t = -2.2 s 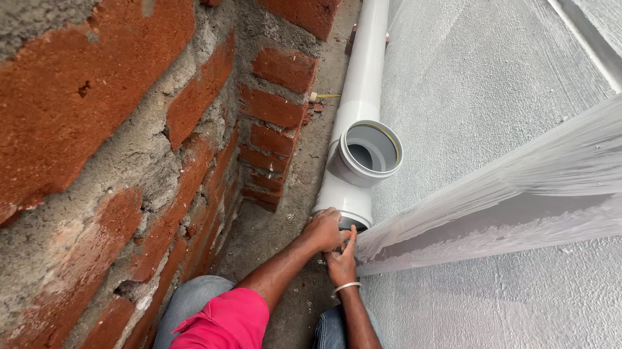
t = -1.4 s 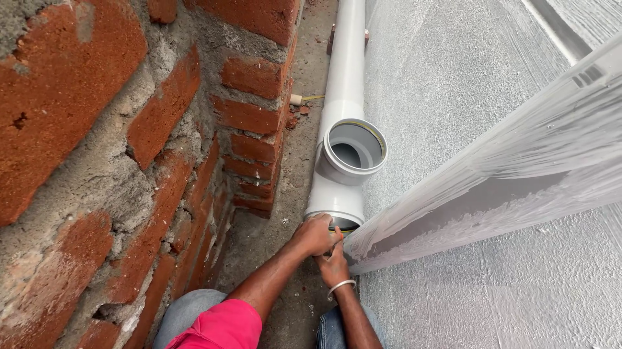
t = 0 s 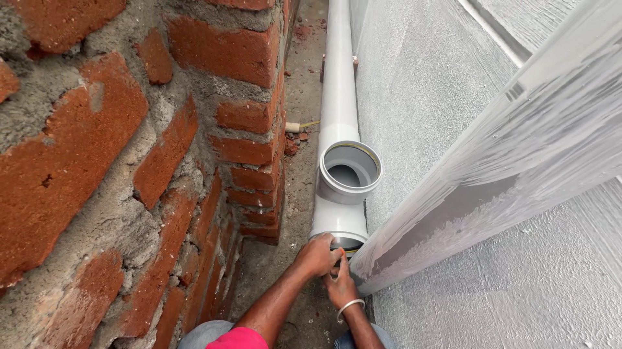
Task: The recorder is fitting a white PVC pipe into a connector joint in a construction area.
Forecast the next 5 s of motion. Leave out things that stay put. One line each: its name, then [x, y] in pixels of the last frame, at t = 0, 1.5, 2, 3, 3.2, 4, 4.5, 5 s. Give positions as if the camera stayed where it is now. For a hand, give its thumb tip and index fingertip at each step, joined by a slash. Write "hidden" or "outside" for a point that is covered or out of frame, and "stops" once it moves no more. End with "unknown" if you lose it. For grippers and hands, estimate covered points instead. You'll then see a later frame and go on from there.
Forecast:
left hand: [340, 252]/[330, 241] [368, 33]/[350, 40] [371, 108]/[353, 114] [348, 266]/[333, 257] [346, 266]/[332, 252] [344, 261]/[331, 248] stops
right hand: [324, 272]/[348, 250] [324, 266]/[354, 246] [321, 269]/[345, 247] [303, 296]/[312, 289] [300, 304]/[308, 287] stops

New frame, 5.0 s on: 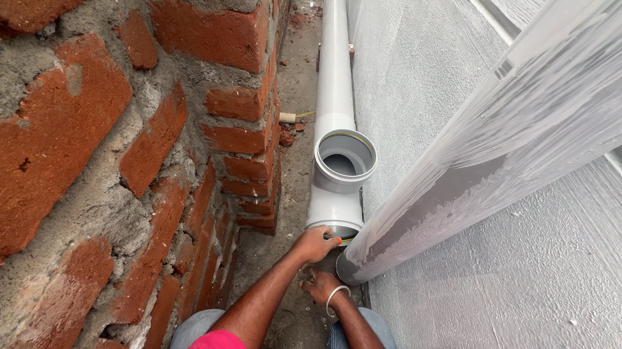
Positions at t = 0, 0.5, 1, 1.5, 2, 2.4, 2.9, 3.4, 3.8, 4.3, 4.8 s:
left hand: [339, 242]/[329, 233] [339, 240]/[330, 233] [343, 236]/[331, 235] [343, 236]/[333, 235] [345, 236]/[335, 236] stops

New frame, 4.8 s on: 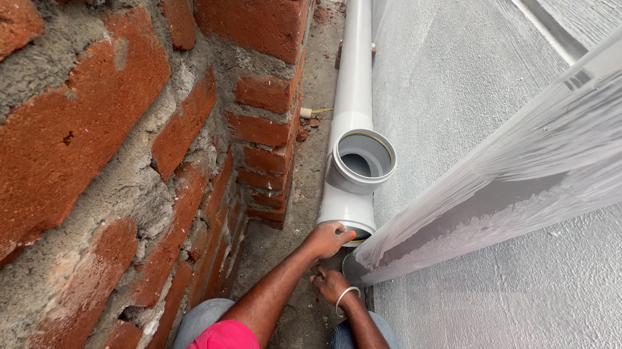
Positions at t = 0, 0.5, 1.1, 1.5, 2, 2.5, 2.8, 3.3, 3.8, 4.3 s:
left hand: [353, 234]/[342, 233] [346, 231]/[332, 224] [331, 189]/[320, 173] [347, 219]/[332, 208] [350, 227]/[334, 215] [349, 228]/[333, 215] [347, 229]/[333, 217] [348, 229]/[333, 217] [346, 235]/[329, 219] [346, 246]/[330, 227]
right hand: [310, 278]/[314, 270] [312, 275]/[320, 269] [315, 277]/[319, 268] [318, 270]/[328, 247] [332, 251]/[355, 233] [331, 249]/[358, 232] [327, 254]/[347, 238] [323, 259]/[339, 242] [322, 263]/[332, 250] [321, 264]/[326, 261]

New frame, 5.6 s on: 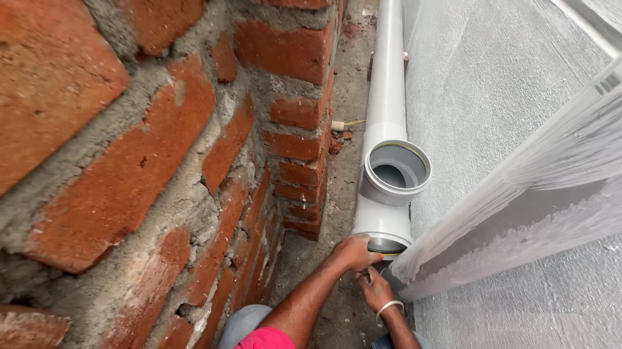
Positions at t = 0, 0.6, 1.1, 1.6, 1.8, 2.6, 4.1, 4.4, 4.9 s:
white PVC pipe with tee connector: [387, 154] [388, 151] [403, 164] [390, 151] [391, 151] [389, 152] [378, 156] [386, 155] [386, 153]
left hand: [380, 258]/[366, 242] [382, 252]/[368, 228] [362, 202]/[326, 151] [377, 254]/[362, 231] [378, 254]/[363, 232] [376, 255]/[363, 233] stops

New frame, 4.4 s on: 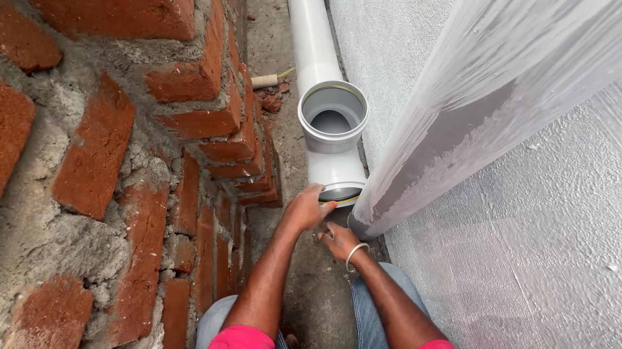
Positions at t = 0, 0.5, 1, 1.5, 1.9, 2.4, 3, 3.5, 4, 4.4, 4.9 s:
left hand: [334, 204]/[320, 186] [334, 204]/[319, 186] [335, 204]/[321, 186] [334, 205]/[321, 187] [335, 206]/[322, 188] [337, 208]/[323, 189] [336, 207]/[322, 189] [334, 208]/[321, 189] [336, 193]/[317, 180] [320, 167]/[304, 142] [341, 215]/[327, 197]

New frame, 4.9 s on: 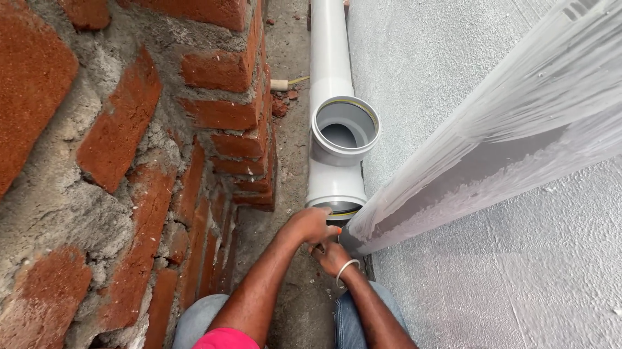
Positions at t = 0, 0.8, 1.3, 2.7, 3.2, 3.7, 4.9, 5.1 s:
left hand: [338, 232]/[325, 212] [330, 218]/[315, 203] [330, 224]/[314, 206] stops
right hand: [311, 250]/[315, 246] [299, 259]/[307, 250] stops

